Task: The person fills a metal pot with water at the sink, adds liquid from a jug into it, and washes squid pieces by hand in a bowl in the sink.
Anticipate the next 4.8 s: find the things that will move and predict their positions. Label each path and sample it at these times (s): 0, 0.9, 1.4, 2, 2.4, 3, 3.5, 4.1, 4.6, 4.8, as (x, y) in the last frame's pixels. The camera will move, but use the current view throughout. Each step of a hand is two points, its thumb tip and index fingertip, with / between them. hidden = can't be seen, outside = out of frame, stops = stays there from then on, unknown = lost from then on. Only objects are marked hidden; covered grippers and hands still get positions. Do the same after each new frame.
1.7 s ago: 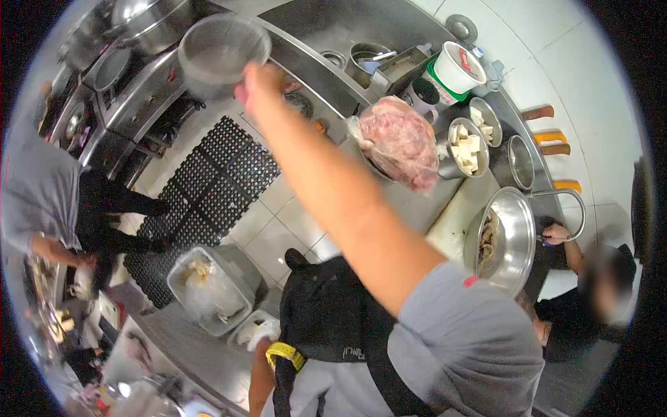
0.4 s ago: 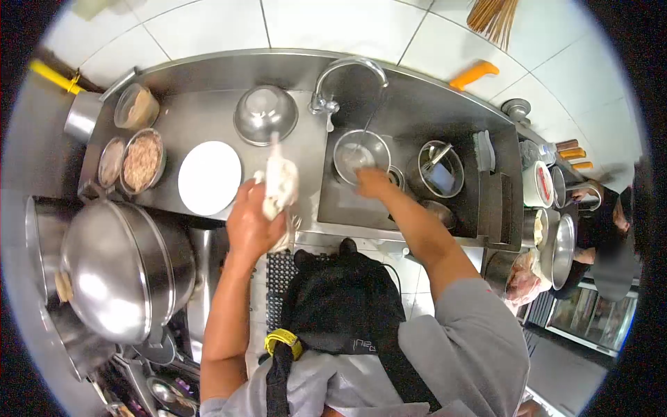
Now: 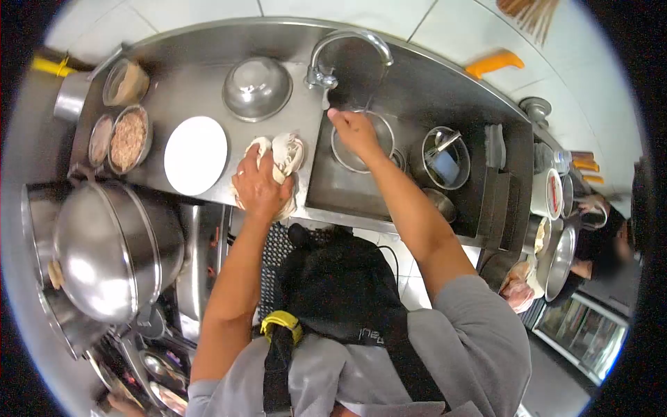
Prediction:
small steel pot: (365, 141) (365, 141) (351, 133) (359, 136) (365, 140) (372, 112) (377, 129) (360, 124) (375, 132) (384, 136)
left hand: (288, 180)/(272, 152) (286, 178)/(268, 150) (285, 178)/(267, 151) (287, 177)/(270, 150) (289, 177)/(272, 149) (382, 141)/(380, 140) (386, 161)/(386, 155) (382, 149)/(375, 146) (381, 161)/(378, 156) (380, 168)/(376, 161)
right hand: (331, 110)/(337, 117) (335, 95)/(341, 104) (360, 147)/(363, 142) (362, 115)/(367, 119) (379, 144)/(389, 135) (378, 110)/(378, 99) (390, 112)/(386, 101) (368, 105)/(367, 99) (385, 107)/(381, 101) (391, 105)/(389, 100)

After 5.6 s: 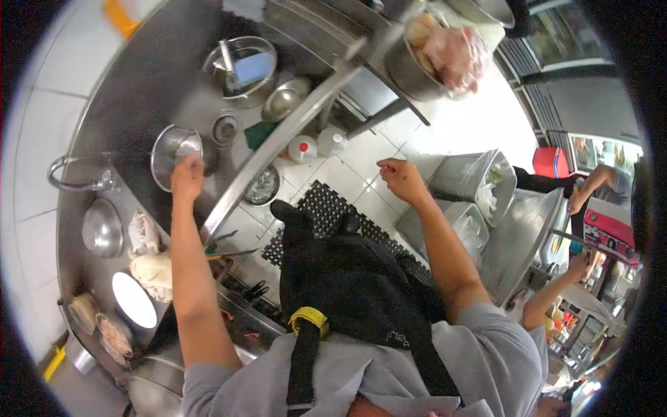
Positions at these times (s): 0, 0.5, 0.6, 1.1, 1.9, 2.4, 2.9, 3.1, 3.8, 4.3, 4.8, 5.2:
plastic jug of yellow liquid: (302, 149) (302, 149) (302, 149) (304, 158) (312, 209) (168, 175) (196, 120) (200, 108) (218, 103) (269, 140) (395, 206) (364, 200)
red jug cap: (303, 147) (303, 147) (303, 147) (302, 150) (293, 174) (109, 182) (139, 173) (122, 179) (111, 190) (108, 126) (392, 208) (352, 192)
left hand: (200, 157)/(194, 159) (260, 177)/(244, 157) (259, 178)/(242, 159) (246, 185)/(240, 166) (99, 173)/(104, 173) (110, 197)/(97, 170) (136, 171)/(143, 165) (124, 177)/(121, 168) (114, 190)/(110, 178) (103, 152)/(116, 112) (384, 219)/(407, 192) (315, 179)/(306, 138)
right hand: (382, 170)/(379, 166) (357, 196)/(355, 196) (343, 185)/(342, 186) (301, 163)/(302, 166) (322, 198)/(345, 193) (121, 195)/(140, 162) (156, 162)/(161, 143) (167, 155)/(168, 142) (172, 143)/(178, 124) (161, 191)/(191, 172) (364, 218)/(378, 216) (354, 206)/(363, 207)

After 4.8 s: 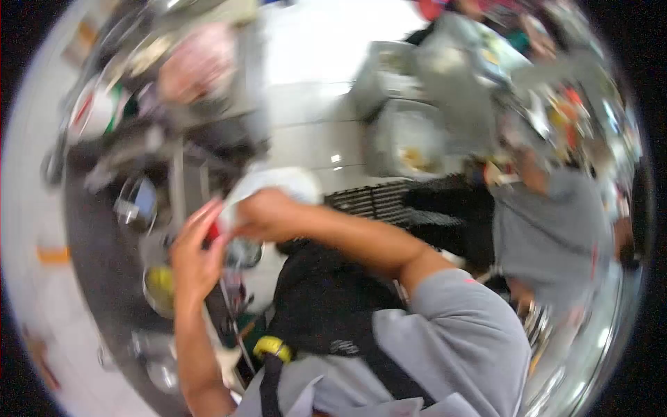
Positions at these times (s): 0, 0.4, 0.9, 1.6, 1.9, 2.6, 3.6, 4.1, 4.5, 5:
plastic jug of yellow liquid: (271, 198) (288, 205) (270, 202) (254, 200) stops
red jug cap: (213, 229) (255, 214) (248, 207) (242, 202) stops
translucent jug of clear liquid: (257, 175) (257, 175) (259, 180) (264, 189) (267, 194) (191, 282) (166, 294) (253, 201) (274, 182) (253, 196)
white jug cap: (252, 172) (252, 172) (254, 177) (257, 189) (258, 195) (153, 312) (123, 316) (201, 229) (264, 180) (248, 191)
left hand: (224, 236)/(218, 207) (207, 238)/(177, 225) (200, 260)/(177, 247) (197, 261)/(179, 247) (200, 260)/(178, 252) (144, 326)/(145, 316) (123, 325)/(119, 314) (213, 248)/(188, 224) (192, 239)/(169, 231) (192, 244)/(174, 233)
right hand: (239, 236)/(252, 223) (268, 217)/(280, 209) (247, 189)/(256, 200) (256, 182)/(265, 180) (261, 197)/(261, 188) (158, 324)/(153, 304) (138, 320)/(139, 300) (223, 236)/(226, 218) (272, 187)/(278, 180) (264, 187)/(267, 186)

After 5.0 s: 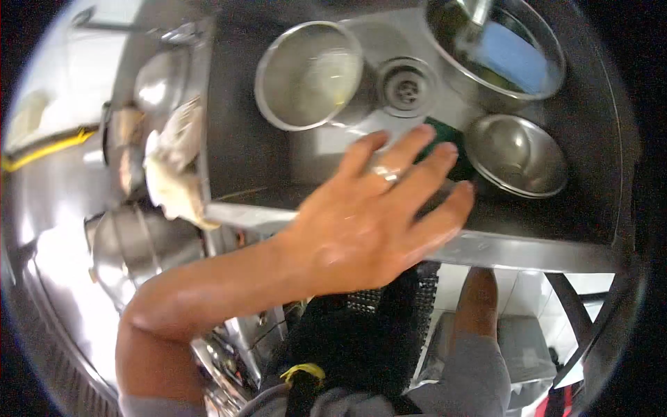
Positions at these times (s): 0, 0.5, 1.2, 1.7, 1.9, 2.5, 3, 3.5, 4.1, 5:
stained white cloth: (177, 165) (186, 162) (344, 57) (351, 58) (338, 38) (351, 40) (363, 51) (363, 35) (359, 38) (367, 59)
translucent jug of clear liquid: (467, 290) (456, 271) hidden hidden hidden hidden hidden hidden hidden hidden
left hand: (413, 236)/(458, 194) (161, 170)/(131, 153) (305, 92)/(315, 53) (345, 39)/(350, 29) (337, 47)/(344, 19) (318, 45)/(340, 33) (360, 33)/(373, 22) (387, 42)/(381, 32) (380, 47)/(376, 46) (362, 31)/(354, 27)
right hand: (470, 221)/(471, 223) (445, 304)/(451, 290) (440, 141)/(459, 159) (450, 129)/(467, 160) (455, 131)/(469, 165) (464, 143)/(475, 175) (469, 144)/(480, 176) (470, 140)/(482, 168) (461, 149)/(472, 176) (455, 156)/(470, 180)

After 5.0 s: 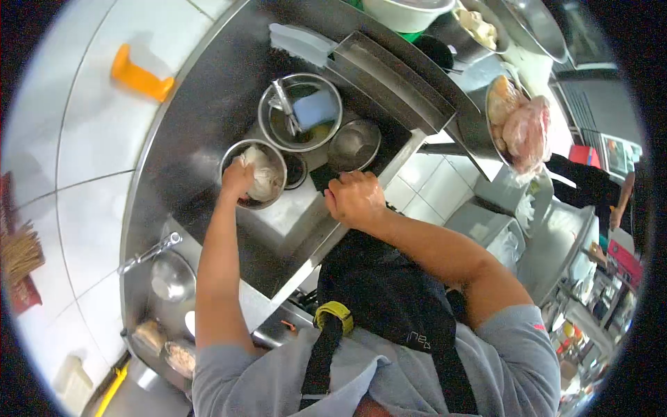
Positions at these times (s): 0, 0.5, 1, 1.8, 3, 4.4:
stained white cloth: (258, 172) (246, 165) (247, 162) (246, 205) (250, 196) (249, 189)
left hand: (251, 167)/(243, 166) (264, 168)/(258, 173) (261, 177)/(258, 157) (231, 194)/(246, 186) (224, 196)/(224, 192) (223, 198)/(227, 186)
right hand: (331, 193)/(341, 193) (343, 179)/(353, 179) (340, 177)/(350, 175) (244, 203)/(249, 198) (264, 191)/(265, 176) (244, 169)/(248, 166)

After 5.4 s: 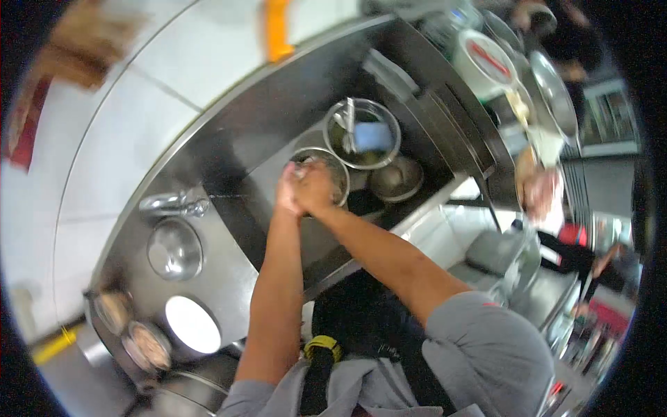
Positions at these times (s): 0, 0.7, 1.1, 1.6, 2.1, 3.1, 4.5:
stained white cloth: (301, 173) (315, 171) (308, 180) (304, 183) (311, 168) (309, 171) (309, 178)
left hand: (296, 164)/(312, 165) (295, 172)/(303, 166) (293, 165)/(303, 162) (299, 169)/(310, 169) (295, 163)/(306, 159) (289, 165)/(302, 159) (290, 158)/(297, 153)
right hand: (295, 176)/(308, 174) (303, 163)/(309, 161) (301, 159)/(310, 157) (296, 176)/(305, 176) (312, 160)/(311, 147) (311, 145)/(310, 141) (299, 153)/(305, 154)

